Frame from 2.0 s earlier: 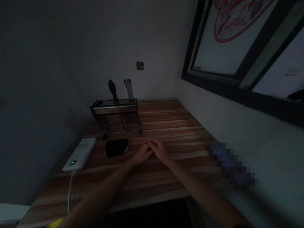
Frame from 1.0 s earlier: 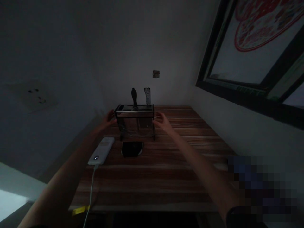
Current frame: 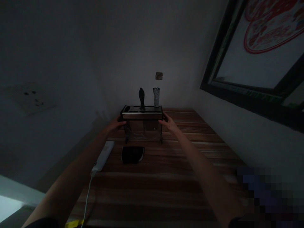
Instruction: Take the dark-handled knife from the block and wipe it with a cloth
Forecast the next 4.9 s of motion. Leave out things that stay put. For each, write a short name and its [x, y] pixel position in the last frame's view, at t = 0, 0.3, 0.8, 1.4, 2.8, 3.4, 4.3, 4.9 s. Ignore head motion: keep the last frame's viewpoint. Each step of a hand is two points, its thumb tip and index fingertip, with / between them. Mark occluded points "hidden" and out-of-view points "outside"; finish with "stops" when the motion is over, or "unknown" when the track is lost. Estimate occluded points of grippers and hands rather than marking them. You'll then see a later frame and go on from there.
metal and clear plastic knife block: [143, 124] [157, 124] [174, 132] stops
black cloth with white edge: [133, 155] [133, 155] [133, 155] [133, 155] [131, 157] [160, 163] [170, 163] [166, 156]
dark-handled narrow knife: [142, 106] [158, 104] [176, 112] [178, 114] stops
left hand: [127, 122]/[128, 118] [141, 122]/[141, 113] [158, 130]/[155, 119] [156, 131]/[153, 119] unknown
right hand: [158, 121]/[159, 112] [174, 121]/[173, 113] [192, 130]/[190, 123] [195, 133]/[193, 126] [141, 154]/[136, 148] [166, 156]/[166, 152] [176, 153]/[174, 152] [186, 124]/[183, 123]

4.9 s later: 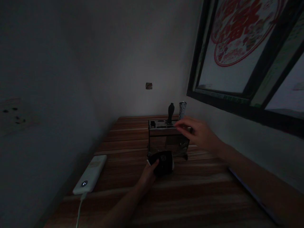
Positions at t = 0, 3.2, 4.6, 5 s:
black cloth with white edge: [162, 163] [163, 166] [156, 157] [162, 157]
dark-handled narrow knife: [170, 120] [170, 109] [161, 147] [159, 152]
left hand: [159, 159]/[159, 155] [161, 160]/[161, 157] [152, 154]/[152, 151] [149, 152]/[159, 153]
right hand: [177, 129]/[174, 128] [162, 101]/[168, 105] [172, 169]/[174, 177] [168, 176]/[173, 185]

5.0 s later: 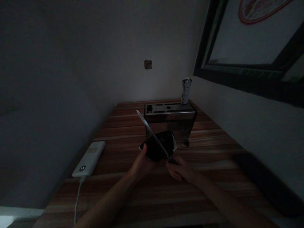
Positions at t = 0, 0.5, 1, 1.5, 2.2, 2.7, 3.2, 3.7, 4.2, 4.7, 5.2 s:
black cloth with white edge: [159, 146] [163, 145] [165, 151] [166, 154] [161, 149] [164, 150] [162, 151] [159, 150] [154, 128] [140, 115] [141, 114]
left hand: [146, 140]/[157, 141] [158, 153]/[158, 141] [164, 157]/[161, 144] [167, 160]/[166, 155] [162, 152]/[160, 147] [164, 155]/[163, 150] [166, 156]/[163, 150] [163, 153]/[160, 147] [157, 129]/[154, 125] [142, 113]/[141, 110] [143, 114]/[142, 110]
right hand: [166, 164]/[171, 172] [164, 162]/[171, 171] [162, 165]/[171, 174] [163, 165]/[169, 172] [161, 164]/[164, 168] [162, 164]/[163, 165] [162, 165]/[162, 166] [162, 163]/[161, 163] [163, 158]/[168, 164] [162, 159]/[167, 165] [162, 160]/[168, 165]

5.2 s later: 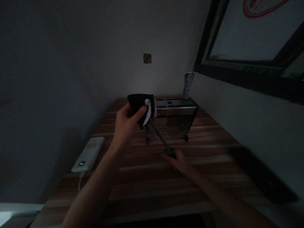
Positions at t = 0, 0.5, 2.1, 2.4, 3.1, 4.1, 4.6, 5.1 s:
black cloth with white edge: [143, 108] [158, 117] [175, 138] [167, 129] [144, 110] [145, 110] [168, 127] [176, 137]
dark-handled narrow knife: [160, 136] [167, 137] [169, 123] [167, 127] [161, 135] [161, 134] [169, 128] [173, 123]
left hand: [145, 107]/[143, 104] [163, 119]/[159, 113] [177, 139]/[175, 132] [170, 129]/[168, 123] [149, 110]/[146, 105] [149, 109]/[148, 110] [172, 126]/[170, 126] [178, 139]/[177, 134]
right hand: [162, 154]/[168, 159] [163, 153]/[165, 157] [167, 150]/[172, 155] unknown

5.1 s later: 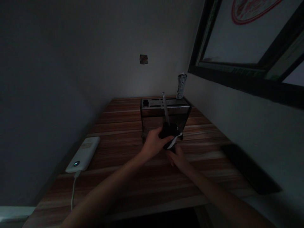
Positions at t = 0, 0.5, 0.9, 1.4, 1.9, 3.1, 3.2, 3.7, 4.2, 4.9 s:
black cloth with white edge: [171, 136] [172, 138] [163, 128] [141, 111] [135, 107] [165, 128] [168, 133] [173, 140] [172, 140] [156, 124]
dark-handled narrow knife: [168, 122] [170, 124] [163, 124] [158, 134] [156, 134] [166, 123] [168, 122] [172, 124] [167, 126] [160, 127]
left hand: [173, 137]/[171, 132] [174, 140]/[173, 132] [167, 128]/[164, 125] [146, 111]/[143, 109] [141, 107]/[137, 106] [169, 129]/[166, 125] [172, 133]/[169, 128] [176, 144]/[173, 131] [174, 142]/[172, 131] [160, 124]/[157, 118]
right hand: [163, 149]/[168, 154] [165, 149]/[169, 153] [161, 148]/[165, 154] [158, 152]/[164, 158] [158, 153]/[164, 159] [161, 150]/[166, 155] [162, 150]/[167, 155] [166, 151]/[167, 151] unknown

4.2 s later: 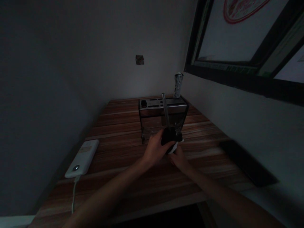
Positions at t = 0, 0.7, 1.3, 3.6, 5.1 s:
black cloth with white edge: [171, 139] [155, 124] [131, 112] [169, 137] [143, 116]
dark-handled narrow knife: [166, 125] [159, 127] [154, 136] [164, 124] [159, 134]
left hand: [173, 141]/[171, 130] [159, 124]/[155, 118] [136, 111]/[133, 108] [171, 139]/[169, 131] [151, 116]/[145, 111]

